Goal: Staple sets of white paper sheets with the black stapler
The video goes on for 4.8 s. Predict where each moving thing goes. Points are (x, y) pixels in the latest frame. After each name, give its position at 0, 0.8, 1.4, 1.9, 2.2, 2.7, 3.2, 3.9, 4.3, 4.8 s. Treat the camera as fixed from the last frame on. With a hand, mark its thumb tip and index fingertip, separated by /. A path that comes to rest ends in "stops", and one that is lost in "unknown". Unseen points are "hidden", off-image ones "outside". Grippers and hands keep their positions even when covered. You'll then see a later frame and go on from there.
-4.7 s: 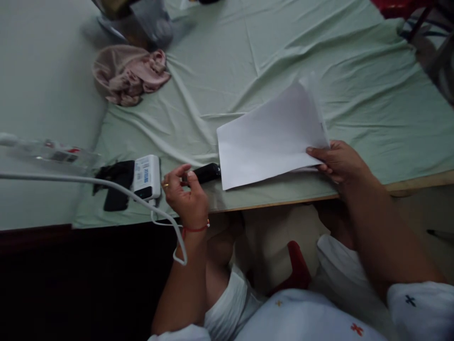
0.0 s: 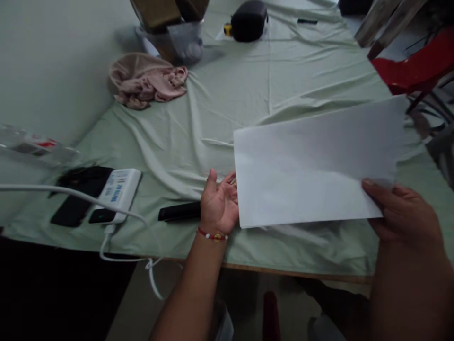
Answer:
stack of white paper sheets: (314, 170) (311, 177) (306, 170) (313, 176) (314, 175) (316, 170) (314, 170) (313, 156) (311, 182) (324, 177)
left hand: (219, 165)/(242, 170) (249, 181)/(242, 186) (243, 179)/(227, 178) (246, 182)/(239, 175) (242, 180)/(236, 175) (238, 173)/(228, 177) (242, 170)/(242, 174) (245, 187)/(232, 172) (242, 197)/(231, 184) (248, 194)/(235, 171)
right hand: (350, 182)/(359, 185) (355, 184)/(356, 181) (351, 187)/(352, 180) (359, 188)/(362, 192) (361, 187)/(364, 188) (360, 186)/(366, 181) (357, 184)/(363, 179) (360, 200)/(376, 198) (376, 194)/(375, 195) (360, 203)/(375, 186)

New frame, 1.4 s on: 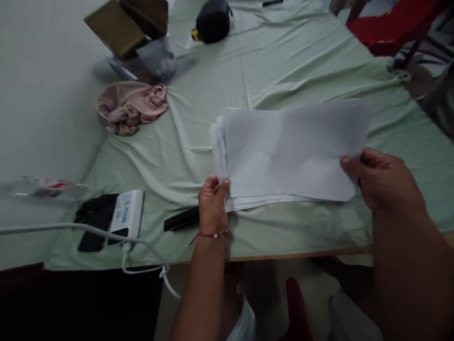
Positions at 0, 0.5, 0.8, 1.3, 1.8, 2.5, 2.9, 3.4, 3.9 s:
stack of white paper sheets: (291, 155) (298, 159) (300, 159) (300, 153) (297, 154) (290, 141) (296, 166) (307, 158) (306, 154)
left hand: (233, 177)/(220, 180) (237, 179)/(230, 174) (234, 179)/(228, 175) (228, 173)/(221, 178) (228, 169)/(232, 173) (234, 185)/(221, 173) (237, 194)/(225, 184) (240, 190)/(225, 172) (241, 186)/(230, 176)
right hand: (339, 162)/(340, 155) (348, 161)/(350, 164) (349, 159)/(352, 160) (348, 159)/(352, 153) (343, 158)/(349, 151) (343, 173)/(360, 168) (356, 164)/(360, 165) (344, 176)/(358, 156) (331, 175)/(341, 157)

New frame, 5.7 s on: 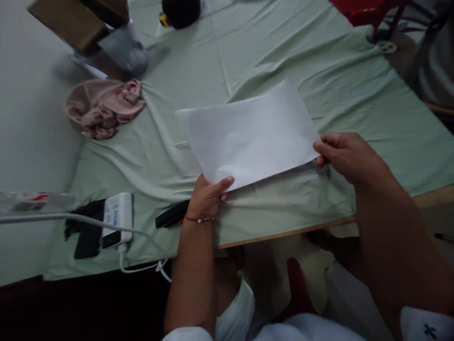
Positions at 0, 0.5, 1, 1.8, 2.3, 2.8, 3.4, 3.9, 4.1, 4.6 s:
stack of white paper sheets: (252, 139) (260, 132) (273, 124) (228, 140) (289, 120) (270, 152) (276, 123) (265, 147) (260, 148) (249, 156)
left hand: (238, 176)/(225, 169) (230, 171)/(220, 172) (201, 155)/(206, 166) (242, 167)/(233, 164) (229, 176)/(211, 165) (229, 182)/(214, 171) (222, 169)/(220, 169) (244, 178)/(237, 188) (240, 181)/(234, 191) (226, 197)/(224, 199)
right hand: (313, 146)/(315, 157) (306, 145)/(311, 148) (304, 139)/(310, 144) (258, 172)/(260, 164) (326, 145)/(337, 134) (308, 166)/(314, 158) (311, 148)/(321, 155) (308, 142)/(323, 159) (308, 139)/(323, 158) (291, 167)/(299, 168)

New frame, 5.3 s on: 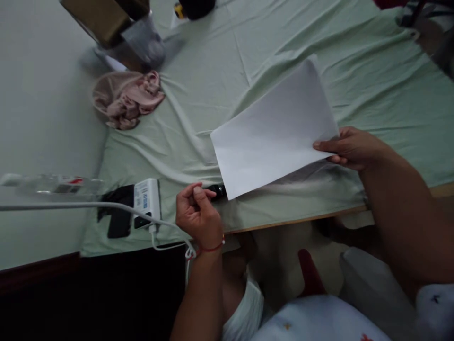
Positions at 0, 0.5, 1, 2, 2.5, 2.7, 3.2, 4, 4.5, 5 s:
stack of white paper sheets: (275, 134) (264, 142) (262, 143) (299, 118) (287, 123) (287, 126) (295, 119) (303, 109) (296, 119) (296, 122)
black stapler: (208, 195) (208, 195) (204, 197) (220, 194) stops
left hand: (197, 187)/(201, 184) (195, 185)/(196, 173) (210, 184)/(203, 169) (246, 160)/(247, 156) (261, 165)/(260, 172) (260, 166)/(260, 181) (258, 161)/(250, 174) (253, 159)/(241, 177) (252, 161)/(246, 164) (244, 161)/(242, 164)
right hand: (312, 149)/(324, 149) (293, 153)/(306, 154) (292, 151)/(297, 154) (340, 125)/(354, 128) (337, 126)/(342, 124) (337, 127)/(343, 126) (342, 122)/(346, 118) (347, 117)/(354, 113) (342, 122)/(347, 119) (344, 123)/(348, 118)

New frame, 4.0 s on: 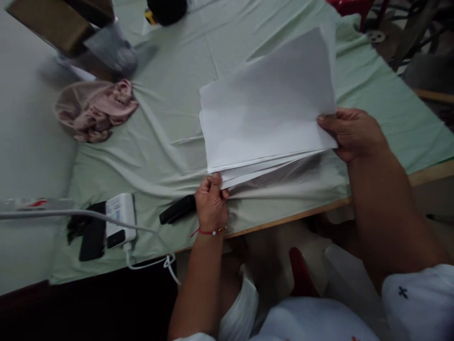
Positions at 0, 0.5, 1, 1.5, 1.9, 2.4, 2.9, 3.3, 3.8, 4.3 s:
stack of white paper sheets: (268, 116) (264, 125) (264, 128) (265, 125) (251, 99) (270, 117) (272, 119) (281, 141) (274, 109) (265, 110)
left hand: (223, 168)/(217, 185) (223, 170)/(221, 171) (216, 170)/(217, 172) (217, 171)/(216, 173) (209, 161)/(206, 162) (222, 170)/(212, 167) (225, 163)/(218, 160) (233, 175)/(225, 171) (221, 160)/(224, 156) (241, 172)/(233, 181)
right hand: (313, 120)/(318, 117) (309, 126)/(311, 122) (311, 127)/(312, 122) (312, 125)/(316, 125) (312, 129)/(315, 115) (316, 132)/(333, 99) (315, 130)/(328, 114) (310, 145)/(322, 129) (314, 128)/(327, 125) (309, 130)/(314, 128)

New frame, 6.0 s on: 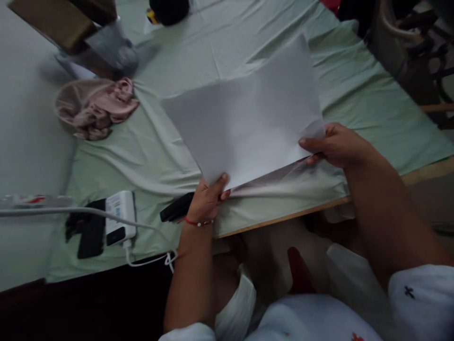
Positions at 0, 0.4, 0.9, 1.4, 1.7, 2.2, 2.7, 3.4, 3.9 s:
stack of white paper sheets: (250, 119) (264, 119) (252, 130) (237, 143) (236, 143) (233, 147) (254, 123) (271, 124) (268, 126)
left hand: (234, 174)/(226, 179) (229, 174)/(224, 179) (159, 194)/(162, 191) (150, 191)/(155, 184) (160, 183)/(168, 177) (193, 183)/(186, 169) (174, 174)/(179, 167) (236, 160)/(236, 162) (238, 165)/(236, 167)
right hand: (293, 143)/(300, 143) (303, 138)/(314, 136) (287, 146)/(300, 143) (269, 157)/(279, 155) (267, 158)/(275, 155) (265, 155)/(269, 155) (290, 134)/(296, 135) (318, 133)/(325, 131) (325, 127)/(325, 127)

